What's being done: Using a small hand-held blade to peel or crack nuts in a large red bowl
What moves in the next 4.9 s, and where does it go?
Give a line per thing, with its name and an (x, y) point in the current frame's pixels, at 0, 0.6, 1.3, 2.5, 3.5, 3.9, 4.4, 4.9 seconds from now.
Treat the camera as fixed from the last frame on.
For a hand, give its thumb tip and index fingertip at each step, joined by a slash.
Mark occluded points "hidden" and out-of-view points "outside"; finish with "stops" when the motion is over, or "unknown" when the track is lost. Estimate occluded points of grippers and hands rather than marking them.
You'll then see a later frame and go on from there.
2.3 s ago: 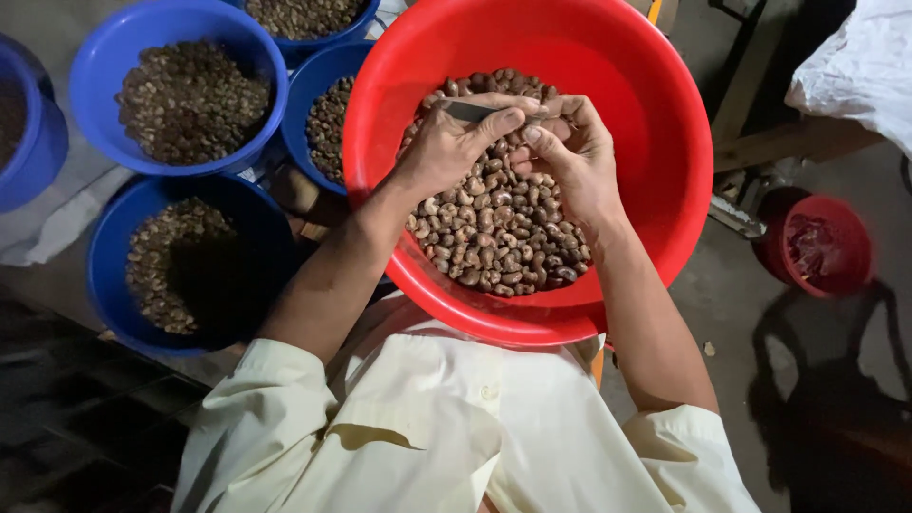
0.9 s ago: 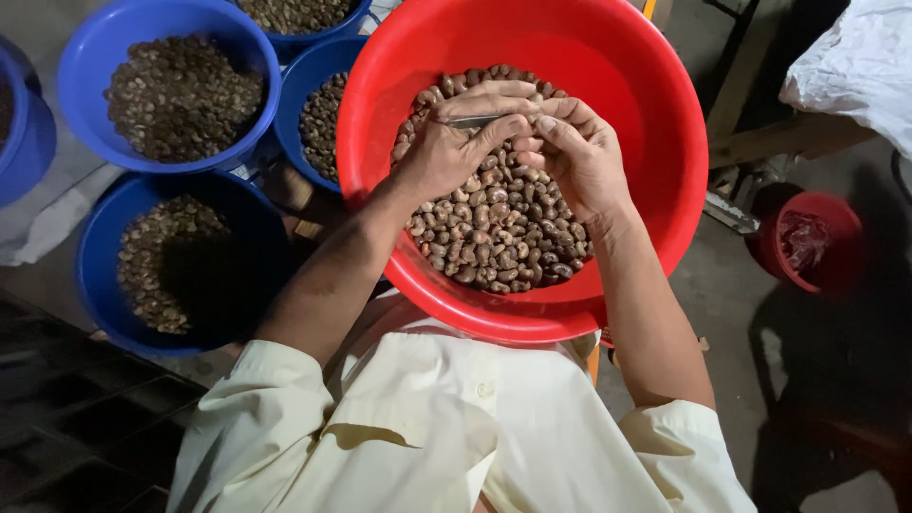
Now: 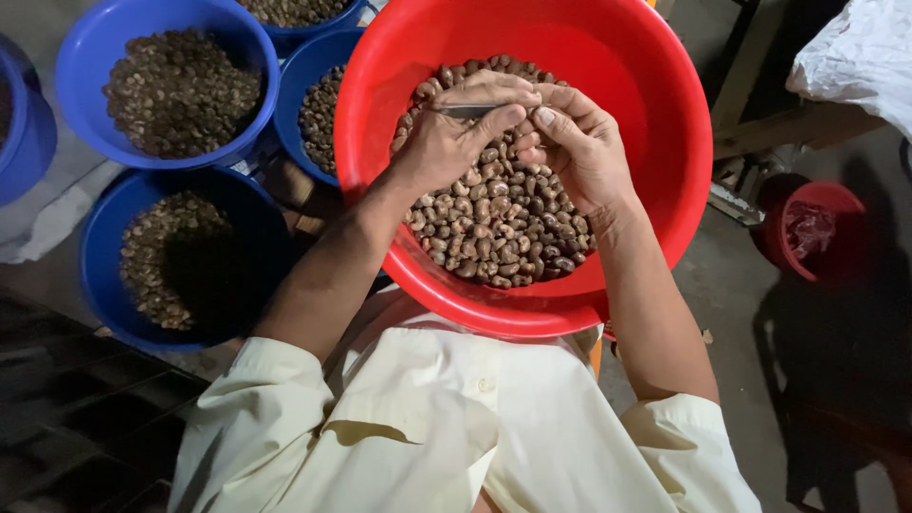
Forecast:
small metal blade: (470, 111) (467, 104) (475, 108) (430, 180) (409, 174) stops
brown cashew nut: hidden hidden hidden hidden (485, 148) (482, 158) (475, 158) (471, 167)
left hand: (518, 111)/(536, 99) (517, 115)/(530, 98) (520, 117)/(533, 99) (477, 179)/(486, 179) (454, 158)/(467, 154) (445, 160)/(461, 158) (451, 169)/(465, 162) (446, 167)/(463, 154)
right hand: (539, 117)/(528, 96) (522, 119)/(529, 107) (526, 119)/(535, 121) (798, 161)/(808, 154) (481, 169)/(478, 158) (476, 178)/(468, 133) (466, 187)/(469, 144) (464, 193)/(471, 150)

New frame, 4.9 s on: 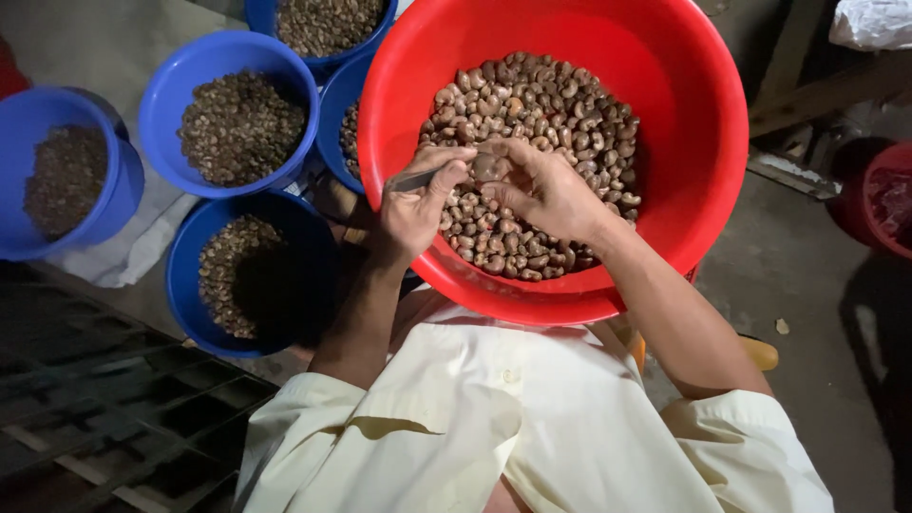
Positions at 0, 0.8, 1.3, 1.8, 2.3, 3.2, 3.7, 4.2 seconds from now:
right hand: (482, 193)/(486, 150) (497, 177)/(475, 140) (490, 179)/(482, 155) (487, 182)/(491, 168) (489, 180)/(498, 170) (493, 181)/(487, 143) (502, 168)/(495, 144) (492, 177)/(497, 146)

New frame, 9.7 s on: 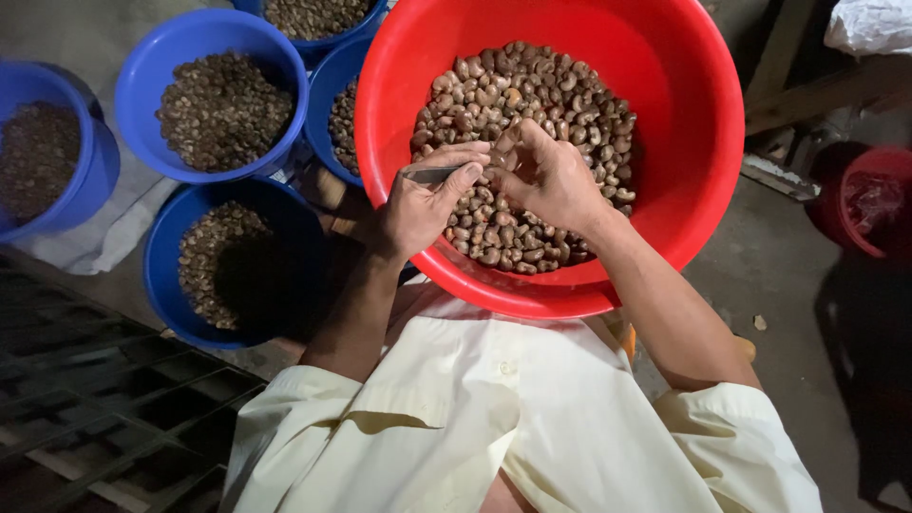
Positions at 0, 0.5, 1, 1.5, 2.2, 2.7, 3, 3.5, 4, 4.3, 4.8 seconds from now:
small metal blade: (436, 174) (434, 174) (431, 175) (426, 176) (427, 177) (431, 178) (448, 186) (452, 189) (440, 181) stops
brown cashew nut: (497, 160) (497, 159) (496, 152) (495, 152) (499, 155) (495, 164) (505, 166) (505, 158) (502, 169) (520, 167) hidden
left hand: (479, 165)/(488, 162) (477, 165)/(485, 160) (477, 165)/(486, 155) (470, 162)/(484, 150) (472, 166)/(489, 158) (477, 168)/(489, 156) (497, 180)/(504, 169) (495, 181)/(505, 166) (488, 171)/(495, 161) stops
right hand: (490, 178)/(503, 152) (488, 179)/(502, 154) (488, 174)/(509, 146) (488, 171)/(510, 153) (494, 174)/(499, 133) (481, 184)/(491, 155) (481, 188)/(492, 146) (490, 188)/(500, 141) (487, 195)/(497, 150) (509, 192)/(518, 153) (727, 212)/(752, 219)

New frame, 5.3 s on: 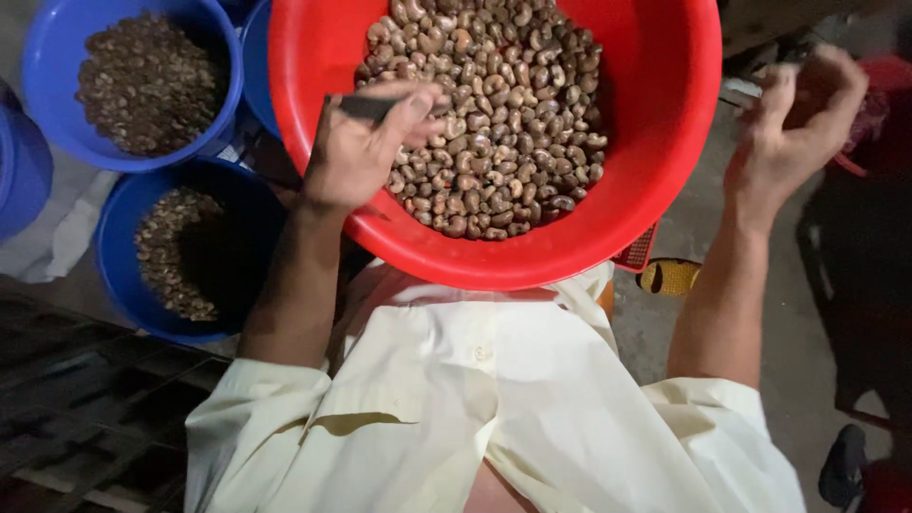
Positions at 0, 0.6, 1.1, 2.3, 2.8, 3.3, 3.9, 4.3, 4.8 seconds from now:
small metal blade: (370, 107) (365, 8) (388, 23) (400, 43) (389, 33) (398, 34) (403, 40) (414, 46) (421, 50)
left hand: (426, 97)/(439, 85) outside (435, 4)/outside (458, 27)/(474, 10) (454, 20)/(472, 7) (454, 21)/(472, 5) (467, 30)/(483, 9) (470, 35)/(484, 13) (471, 42)/(482, 18)
right hand: (793, 69)/(811, 56) (456, 114)/(455, 89) (454, 98)/(471, 83) (465, 58)/(484, 18) (469, 49)/(492, 23) (470, 46)/(497, 21) (480, 40)/(488, 3) (476, 46)/(493, 6) (468, 55)/(492, 16)

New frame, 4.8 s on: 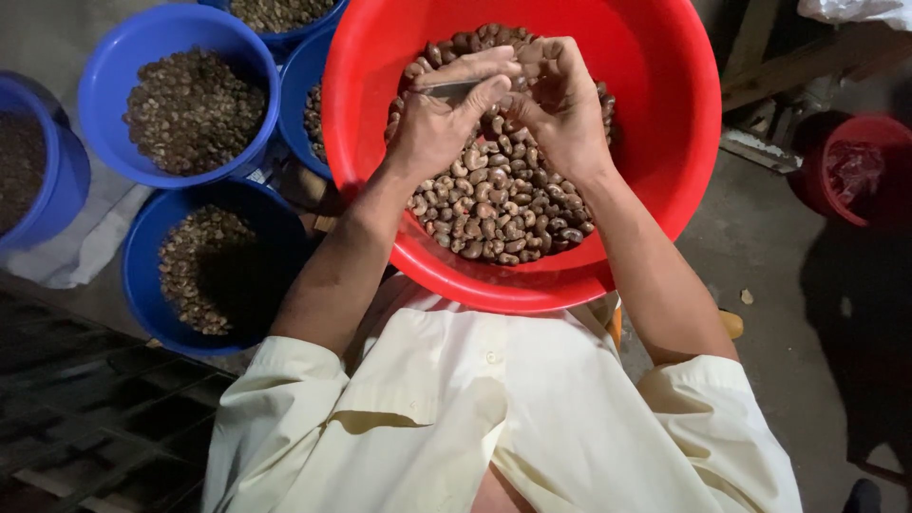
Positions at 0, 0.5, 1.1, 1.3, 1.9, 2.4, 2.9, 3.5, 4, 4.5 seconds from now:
small metal blade: (457, 88) (453, 85) (462, 90) (450, 84) (456, 82) (456, 74) (442, 73) (436, 66) (438, 72) (430, 70)
brown cashew nut: hidden hidden hidden hidden hidden hidden hidden (492, 60) (511, 60) (499, 71)
left hand: (501, 83)/(512, 64) (500, 81)/(510, 63) (508, 87)/(517, 74) (498, 77)/(508, 62) (495, 77)/(489, 51) (496, 72)/(512, 58) (475, 60)/(488, 63) (468, 53)/(483, 56) (483, 61)/(499, 53) (482, 62)/(495, 53)
right hand: (497, 94)/(521, 63) (493, 98)/(513, 65) (496, 97)/(520, 79) (526, 89)/(548, 59) (697, 185)/(714, 208) (777, 54)/(777, 62) (493, 111)/(486, 111) (488, 72)/(484, 75) (492, 74)/(492, 39) (488, 89)/(497, 52)

